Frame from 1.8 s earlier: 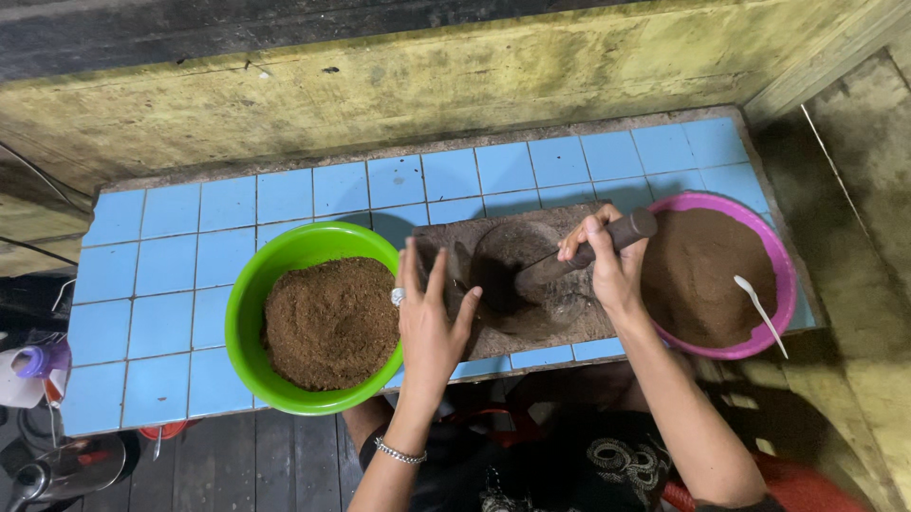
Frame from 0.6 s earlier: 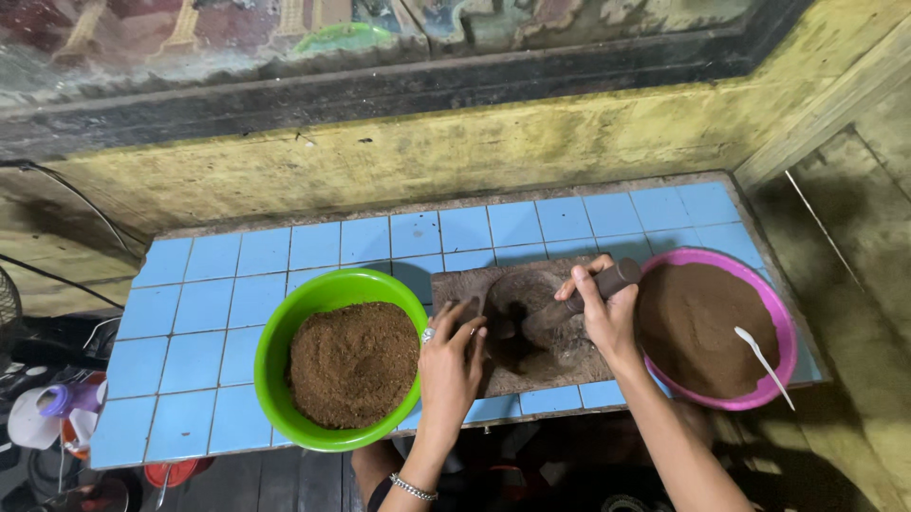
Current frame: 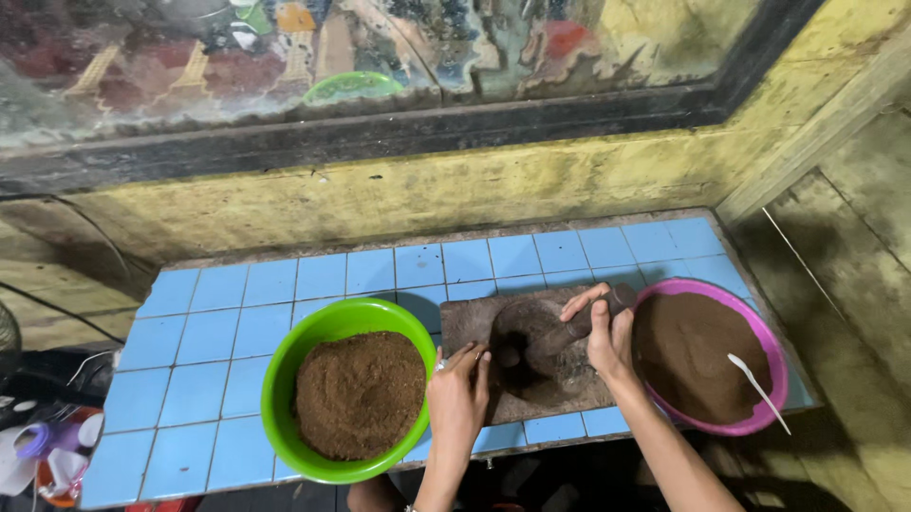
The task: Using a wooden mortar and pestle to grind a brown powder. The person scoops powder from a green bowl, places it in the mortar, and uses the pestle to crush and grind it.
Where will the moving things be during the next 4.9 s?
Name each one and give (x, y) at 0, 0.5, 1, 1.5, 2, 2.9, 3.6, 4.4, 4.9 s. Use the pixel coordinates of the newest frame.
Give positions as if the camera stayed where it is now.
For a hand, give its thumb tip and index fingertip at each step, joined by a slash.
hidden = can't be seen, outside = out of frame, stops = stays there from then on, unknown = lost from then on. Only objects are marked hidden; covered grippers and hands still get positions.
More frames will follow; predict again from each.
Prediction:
wooden pestle: (579, 326) (595, 322) (594, 327) (586, 331) (594, 327) (606, 335) (611, 335) (592, 352) (581, 355)
metal spoon: (497, 356) (500, 353) (501, 353) (493, 343) stops
left hand: (487, 358)/(492, 350) (486, 357)/(491, 350) (485, 358)/(488, 352) (483, 348)/(487, 340) (476, 344)/(479, 334) stops
right hand: (601, 303)/(574, 313) (620, 292)/(620, 287) (612, 300)/(609, 305) (605, 290)/(606, 322) (611, 310)/(626, 331) (639, 307)/(641, 336) (636, 305)/(639, 336) (613, 321)/(616, 354) (576, 329)/(589, 359)

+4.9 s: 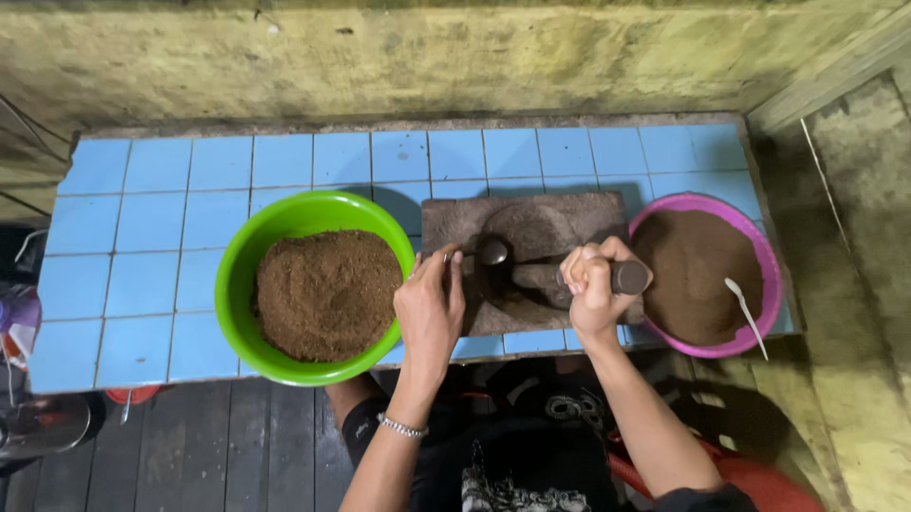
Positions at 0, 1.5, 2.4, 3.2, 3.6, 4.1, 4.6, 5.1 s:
wooden pestle: (581, 277) (612, 279) (619, 275) (594, 270) (559, 271) (582, 270) (577, 270) (593, 269)
right hand: (580, 248)/(589, 283) (662, 268)/(655, 294) (675, 246)/(657, 281) (630, 230)/(621, 269) (543, 248)/(549, 280) (595, 238)/(594, 272) (576, 236)/(582, 271) (616, 239)/(617, 277)

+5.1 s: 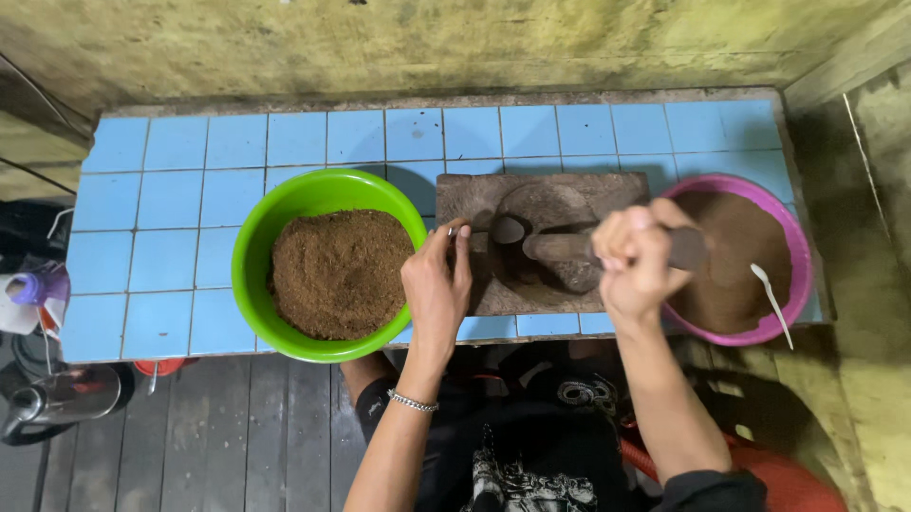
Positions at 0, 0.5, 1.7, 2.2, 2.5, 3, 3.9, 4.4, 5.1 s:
wooden pestle: (609, 247) (585, 247) (596, 247) (590, 256) (597, 244) (593, 261) (580, 242) (630, 250) (603, 238)
right hand: (635, 217)/(634, 256) (585, 214)/(589, 248) (617, 211)/(617, 246) (589, 227)/(595, 262) (615, 207)/(616, 241) (604, 228)/(607, 266) (580, 205)/(583, 239) (671, 214)/(666, 256) (626, 193)/(627, 230)

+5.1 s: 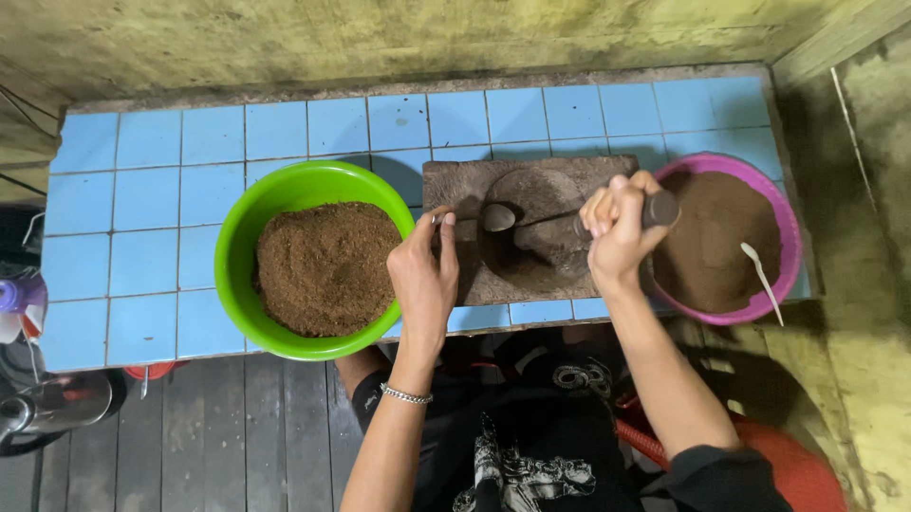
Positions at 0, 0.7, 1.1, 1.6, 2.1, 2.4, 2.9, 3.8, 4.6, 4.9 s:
wooden pestle: (594, 223) (588, 225) (602, 237) (571, 250) (589, 241) (623, 257) (592, 235) (586, 226) stops
right hand: (616, 177)/(617, 215) (603, 185)/(605, 222) (628, 196)/(627, 231) (567, 223)/(574, 263) (610, 210)/(610, 244) (684, 237)/(659, 277) (596, 199)/(601, 240) (595, 184)/(599, 222) (581, 191)/(587, 228) (594, 187)/(602, 221)

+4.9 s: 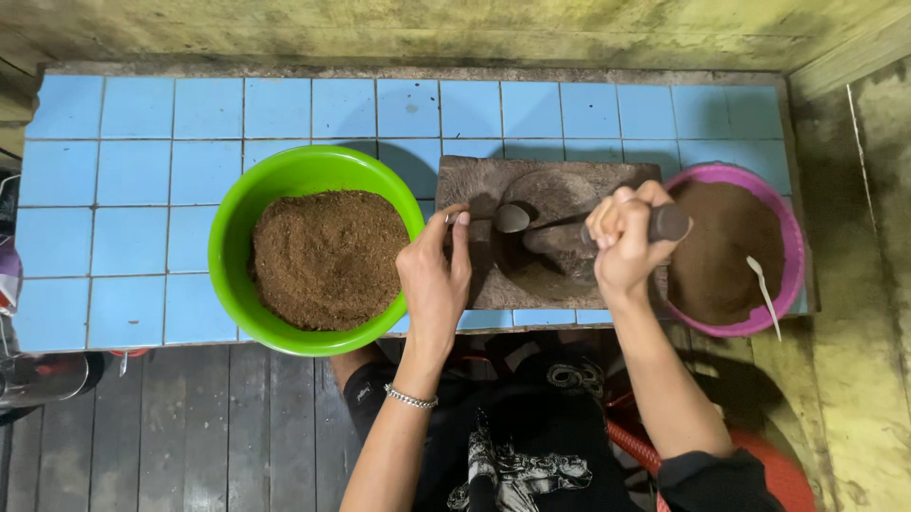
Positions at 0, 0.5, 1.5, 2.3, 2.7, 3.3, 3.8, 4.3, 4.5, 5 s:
wooden pestle: (604, 232) (647, 230) (613, 266) (639, 272) (618, 247) (602, 246) (645, 239) (604, 235) (609, 237) (618, 227)
left hand: (462, 218)/(469, 213) (461, 218)/(469, 211) (463, 220)/(471, 213) (462, 218)/(470, 211) (461, 220)/(469, 213) (462, 218)/(469, 212) (461, 218)/(467, 211) (465, 217)/(470, 212) (462, 218)/(465, 225) (456, 224)/(460, 244)
right hand: (619, 194)/(624, 230) (709, 193)/(689, 241) (640, 233)/(633, 267) (685, 239)/(676, 278) (653, 203)/(648, 242) (623, 208)/(621, 245) (701, 195)/(692, 242) (610, 193)/(611, 237) (619, 192)/(620, 234) (637, 178)/(637, 217)

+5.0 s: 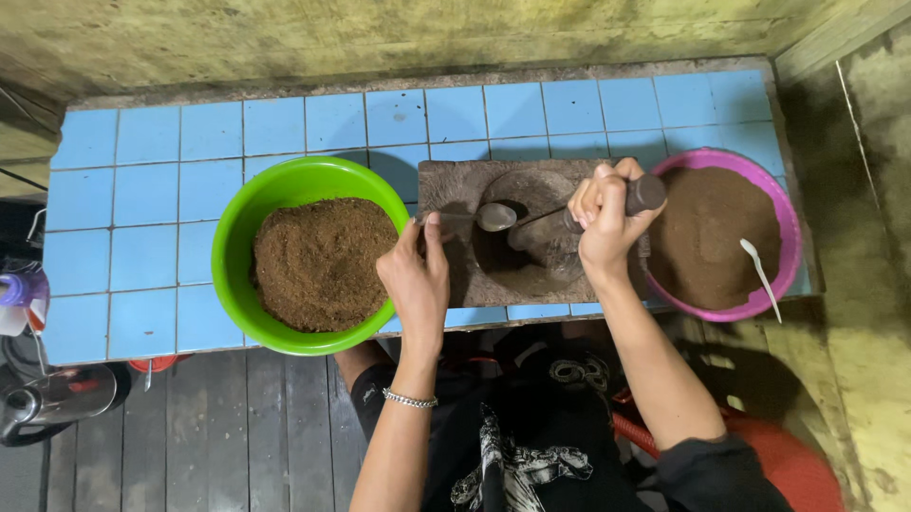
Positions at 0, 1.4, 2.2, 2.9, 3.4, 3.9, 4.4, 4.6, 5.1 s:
wooden pestle: (585, 215) (620, 232) (593, 239) (569, 233) (634, 235) (593, 223) (586, 226) (578, 229) (627, 232)
left hand: (431, 221)/(438, 241) (429, 216)/(437, 211) stops
right hand: (599, 166)/(602, 204) (722, 206)/(699, 235) (653, 204)/(642, 239) (587, 206)/(588, 230) (745, 212)/(705, 250) (642, 181)/(636, 213) (633, 194)/(615, 223) (603, 188)/(603, 223) (724, 197)/(701, 241)

